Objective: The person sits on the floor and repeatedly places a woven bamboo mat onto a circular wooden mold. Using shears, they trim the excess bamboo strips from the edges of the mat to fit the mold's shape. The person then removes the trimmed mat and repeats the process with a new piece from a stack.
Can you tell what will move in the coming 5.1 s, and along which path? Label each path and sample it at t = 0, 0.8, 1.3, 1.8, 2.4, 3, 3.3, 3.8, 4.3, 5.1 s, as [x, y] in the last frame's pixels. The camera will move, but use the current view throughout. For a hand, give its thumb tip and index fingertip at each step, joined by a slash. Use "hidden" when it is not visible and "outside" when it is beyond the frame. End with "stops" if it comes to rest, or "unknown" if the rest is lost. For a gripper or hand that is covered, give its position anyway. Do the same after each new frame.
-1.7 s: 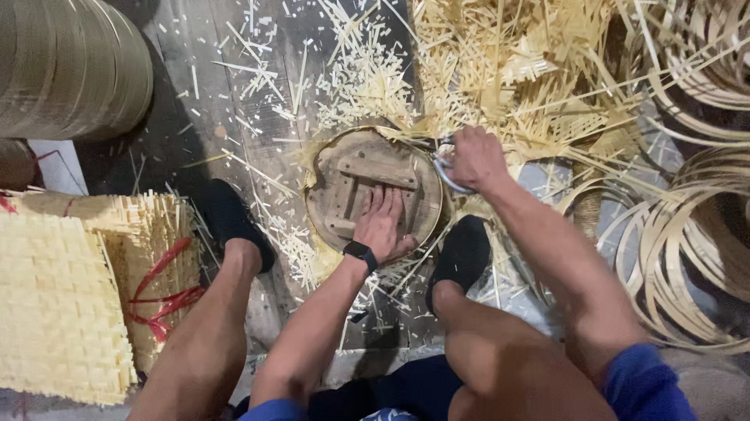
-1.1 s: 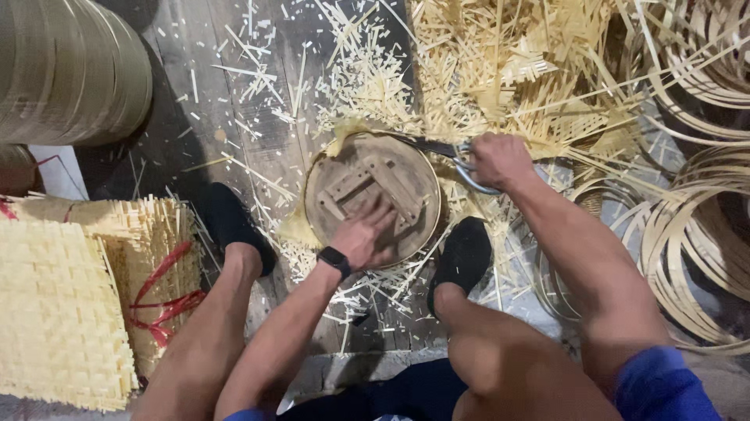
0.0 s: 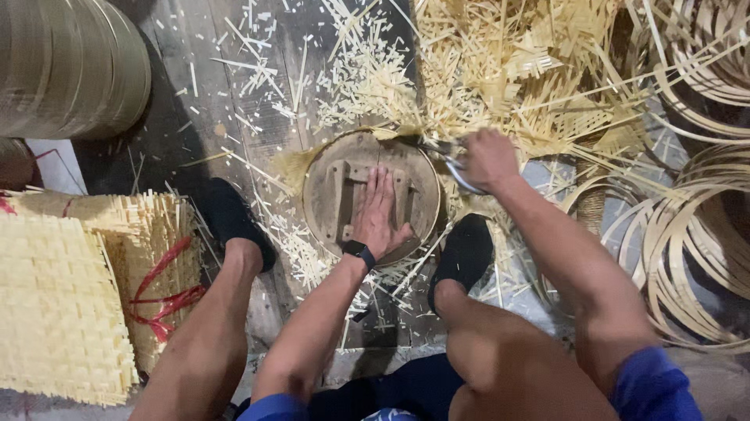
metal shears: [448, 151] [458, 155] [462, 151] [451, 150] [429, 141] [513, 131] [505, 130] stops
round wooden mold: [373, 196] [371, 198] [373, 196] [375, 198] [381, 200] [386, 199] [388, 201] [377, 202] [382, 181] [373, 178]
round woven bamboo tray with rim: [373, 196] [372, 198] [374, 196] [377, 198] [382, 200] [387, 201] [387, 204] [378, 203] [385, 180] [375, 176]
left hand: [407, 228]/[388, 173] [402, 216]/[368, 178] [416, 224]/[382, 182] [406, 243]/[391, 191] [396, 255]/[399, 199] [378, 137]/[376, 130] [384, 144]/[378, 137] [320, 168]/[316, 166] [324, 201]/[318, 199] [376, 236]/[370, 238]
right hand: [450, 163]/[467, 149] [465, 174]/[502, 172] [460, 162]/[486, 150] [463, 161]/[488, 154] [443, 155]/[463, 130] [499, 171]/[523, 154] [440, 180]/[445, 182] [437, 205]/[445, 200] [448, 174]/[455, 161] [429, 186]/[441, 168]

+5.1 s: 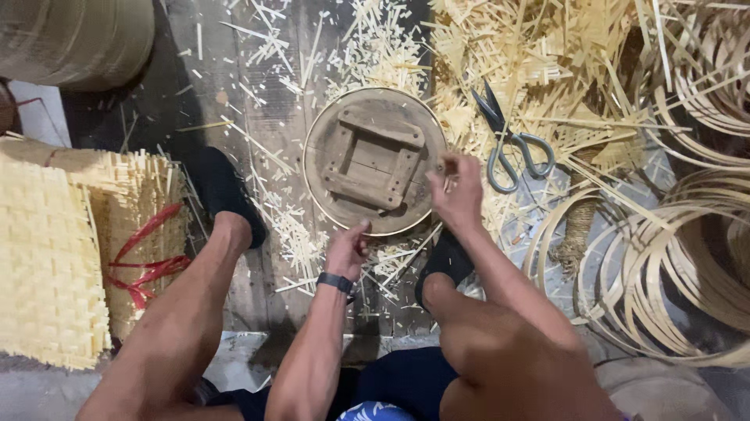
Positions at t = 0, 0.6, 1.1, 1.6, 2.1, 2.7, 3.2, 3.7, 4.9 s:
round wooden mold: [375, 161] [425, 166] [450, 221] [398, 146] [378, 146] [398, 188] hidden hidden hidden
round woven bamboo tray with rim: [375, 161] [357, 128] [338, 65] hidden hidden hidden hidden hidden hidden
woven bamboo mat: [47, 263] [47, 263] [47, 263] [47, 263] outside [254, 118] [381, 159] [372, 156] [374, 155]
left hand: [366, 222]/[360, 224] [326, 184]/[311, 164] [337, 142]/[332, 134] [205, 156]/[186, 113] [90, 258]/[81, 258] [270, 234]/[268, 244] [311, 177]/[287, 170] [309, 175]/[300, 175] [312, 177]/[302, 178]
right hand: [428, 177]/[442, 161] [460, 181]/[440, 160] [501, 222]/[473, 210] [456, 153]/[435, 142] [423, 193]/[416, 192] [462, 181]/[450, 173] [442, 174]/[450, 168] [369, 205]/[371, 168] [527, 137]/[564, 107]

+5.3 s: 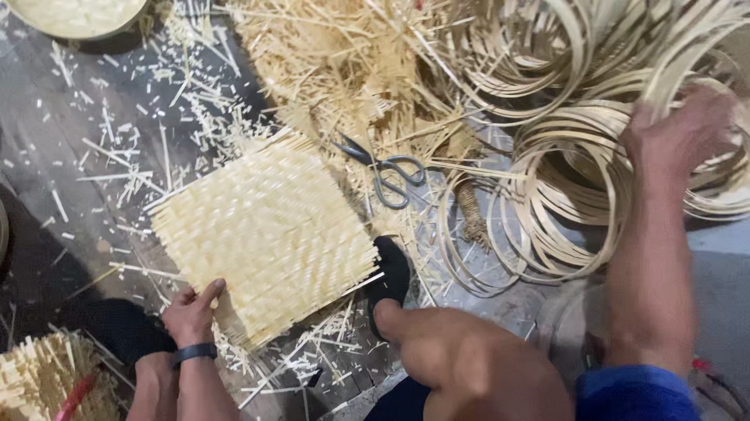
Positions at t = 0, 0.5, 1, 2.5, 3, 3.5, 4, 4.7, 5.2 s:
bamboo hoop: [701, 49] [729, 24] [286, 212] [267, 203] [273, 273] [241, 255] [248, 225] [266, 248] [269, 244]
left hand: [218, 284]/[206, 293] [215, 262]/[142, 268] [121, 260]/[156, 241] [150, 291]/[189, 319] [140, 273]/[171, 289] [119, 278]/[135, 306] [140, 288]/[159, 267] [206, 298]/[195, 293] [213, 291]/[204, 287]
right hand: [654, 112]/[694, 97] [730, 98]/[730, 109] [337, 97]/[326, 103] [372, 125]/[355, 146] [318, 176]/[325, 203] [326, 183]/[344, 210] [336, 175]/[332, 182] [324, 211]/[325, 202] [325, 207]/[330, 197]

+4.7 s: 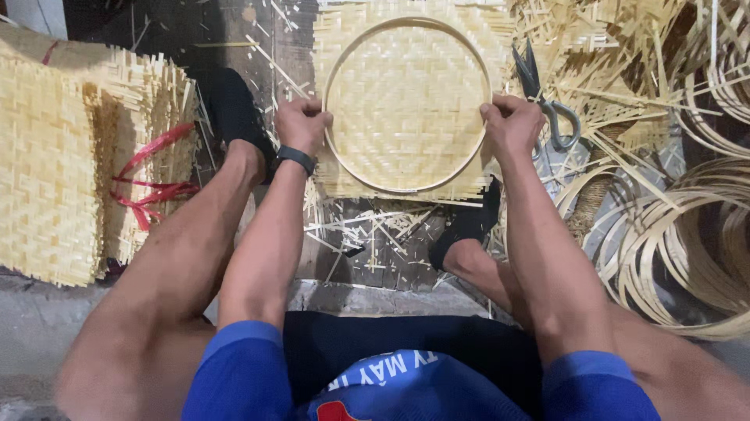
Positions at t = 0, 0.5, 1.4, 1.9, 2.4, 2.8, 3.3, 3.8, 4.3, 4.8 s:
bamboo hoop: [407, 105] [407, 105] [408, 107] [417, 92] [412, 99] [410, 88] [407, 96] [411, 97] [404, 106] [398, 109]
left hand: [326, 115]/[319, 104] [329, 114]/[323, 105] [327, 112]/[320, 101] [398, 15]/[398, 17] [399, 19]/[396, 19] outside/[398, 15] [402, 5]/[391, 24] outside/[379, 7] [326, 54]/[335, 95] [319, 59]/[318, 84]
right hand: [486, 106]/[492, 99] [486, 104]/[496, 97] [482, 112]/[497, 94] [395, 166]/[378, 134] [374, 189]/[376, 145] [435, 12]/[434, 9] [470, 44]/[466, 72] outside [344, 34]/[380, 46] [354, 186]/[348, 156]

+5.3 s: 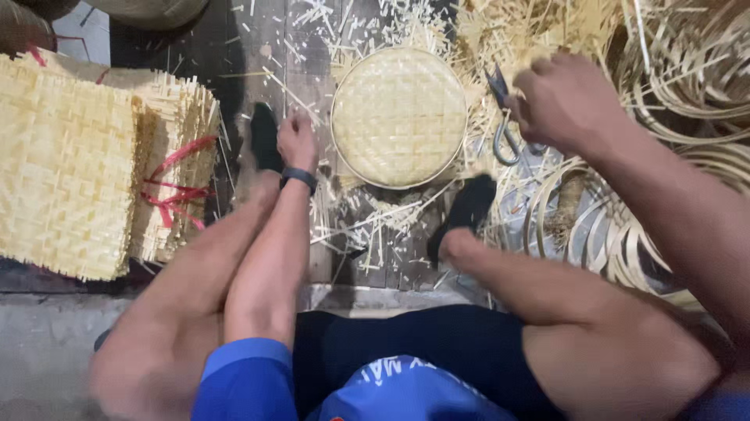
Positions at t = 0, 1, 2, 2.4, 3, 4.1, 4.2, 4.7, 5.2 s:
metal shears: [507, 110] [507, 110] [507, 110] [505, 122] [489, 145] [488, 127] [485, 124] [476, 120] [473, 118]
round wooden mold: hidden [414, 109] [410, 134] [405, 140] [406, 131] [404, 135] [404, 136] [396, 137] [398, 143]
woven bamboo mat: [398, 117] [415, 108] [409, 131] [407, 135] [411, 125] [410, 129] [410, 130] [402, 131] [403, 136]
bamboo hoop: [398, 118] [415, 108] [411, 130] [407, 135] [411, 125] [410, 129] [410, 130] [402, 131] [403, 136]
left hand: [302, 116]/[301, 120] [326, 83]/[338, 86] [392, 140]/[387, 107] [446, 122]/[398, 96] [443, 138]/[421, 102] [416, 177]/[436, 131] [415, 178]/[435, 132] [438, 150]/[400, 125] [426, 171]/[414, 129]
right hand: [513, 107]/[529, 103] [496, 90]/[478, 94] [447, 122]/[452, 105] [504, 149]/[523, 135] [487, 163]/[504, 148] [488, 136]/[504, 134] [484, 132]/[495, 124] [476, 137]/[497, 123] [470, 133]/[489, 118]

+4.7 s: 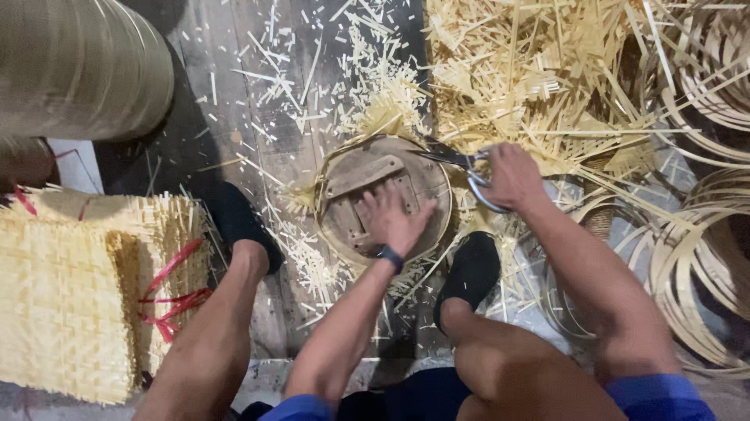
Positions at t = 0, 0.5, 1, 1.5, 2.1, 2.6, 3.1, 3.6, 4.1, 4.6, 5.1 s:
metal shears: [469, 163] [463, 164] [446, 162] [460, 170] [453, 167] [472, 175] [460, 165] [472, 168] [472, 166] [465, 153] [516, 125]
round wooden mold: [383, 200] [384, 208] [384, 209] [376, 215] [382, 208] [380, 210] [376, 209] [380, 211] stops
woven bamboo mat: [383, 200] [384, 208] [384, 209] [376, 215] [382, 208] [380, 210] [376, 209] [380, 211] stops
bamboo hoop: [383, 200] [384, 208] [384, 209] [376, 215] [382, 208] [380, 210] [376, 209] [380, 211] stops
left hand: [428, 208]/[387, 185] [420, 231]/[399, 190] [410, 249]/[403, 200] [420, 203]/[364, 180] [422, 236]/[394, 182] [407, 259]/[413, 202] [426, 210]/[384, 188] [421, 245]/[399, 201] [410, 264]/[405, 215] [396, 278]/[406, 227] [397, 252]/[405, 230]
right hand: [470, 183]/[493, 161] [462, 181]/[482, 161] [446, 173]/[471, 157] [458, 185]/[482, 164] [467, 176]/[471, 164] [481, 178]/[492, 174] [467, 178]/[487, 181] [478, 184]/[497, 187] [479, 184]/[495, 164] [469, 171]/[495, 161] [513, 148]/[525, 136]

